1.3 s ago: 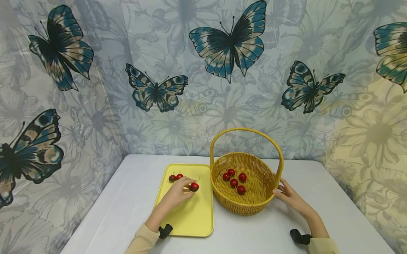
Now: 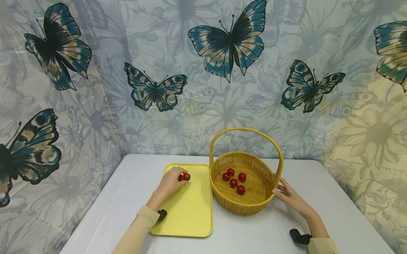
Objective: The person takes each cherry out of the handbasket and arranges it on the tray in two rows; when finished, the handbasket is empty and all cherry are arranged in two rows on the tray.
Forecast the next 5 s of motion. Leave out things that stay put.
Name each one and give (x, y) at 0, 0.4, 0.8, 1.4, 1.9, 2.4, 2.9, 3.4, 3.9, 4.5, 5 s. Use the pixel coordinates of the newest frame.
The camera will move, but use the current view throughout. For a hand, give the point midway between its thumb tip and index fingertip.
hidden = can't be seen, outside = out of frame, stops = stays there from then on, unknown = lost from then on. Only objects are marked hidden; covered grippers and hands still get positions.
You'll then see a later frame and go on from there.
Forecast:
left hand: (193, 178) (194, 177) (194, 177) (194, 178) (194, 178) (194, 177) (199, 176) (209, 176) (221, 177) (233, 178) (237, 175)

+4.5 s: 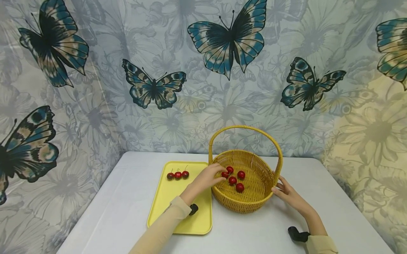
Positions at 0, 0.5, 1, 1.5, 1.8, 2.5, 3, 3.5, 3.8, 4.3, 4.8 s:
left hand: (232, 176) (236, 173) (238, 170) (239, 171) (240, 171) (240, 172) (241, 171) (243, 168) (243, 170) (238, 172) (234, 176)

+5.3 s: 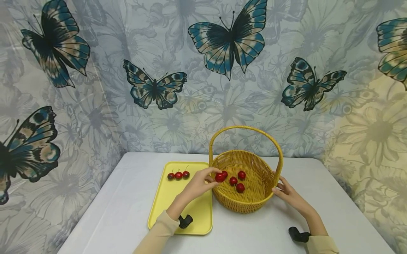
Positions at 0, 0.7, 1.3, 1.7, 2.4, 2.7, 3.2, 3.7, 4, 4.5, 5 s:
red cherry: (219, 177) (205, 177) (197, 177) (196, 175) (195, 172) (194, 172) stops
left hand: (226, 178) (212, 179) (205, 178) (204, 176) (202, 172) (202, 173) (200, 174) (201, 175) (200, 176) (200, 176) (202, 173)

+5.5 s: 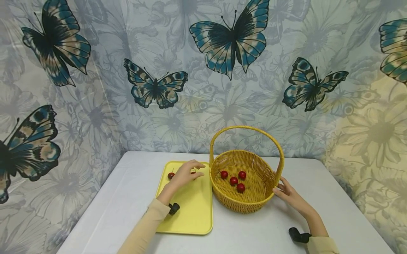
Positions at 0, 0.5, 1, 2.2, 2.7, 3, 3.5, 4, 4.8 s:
left hand: (210, 171) (223, 175) (228, 176) (233, 174) (233, 176) (233, 177) (237, 172) (237, 172) (233, 176)

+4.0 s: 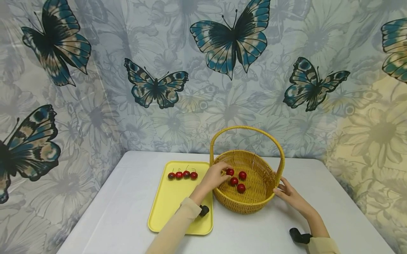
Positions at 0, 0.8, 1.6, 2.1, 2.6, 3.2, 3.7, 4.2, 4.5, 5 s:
red cherry: (230, 172) (226, 176) (212, 183) (203, 184) (198, 183) (187, 183) (179, 183) (172, 184) (170, 187) (169, 189)
left hand: (238, 173) (234, 176) (219, 184) (210, 187) (207, 185) (196, 183) (186, 183) (180, 185) (177, 188) (176, 190)

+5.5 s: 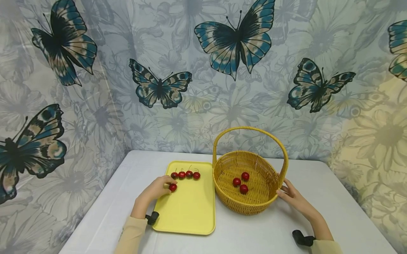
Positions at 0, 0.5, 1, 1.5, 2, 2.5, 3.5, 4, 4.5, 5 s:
left hand: (179, 188) (179, 187) (181, 185) (190, 186) (202, 188) (216, 193) (237, 188) (243, 186) (245, 182) (247, 183)

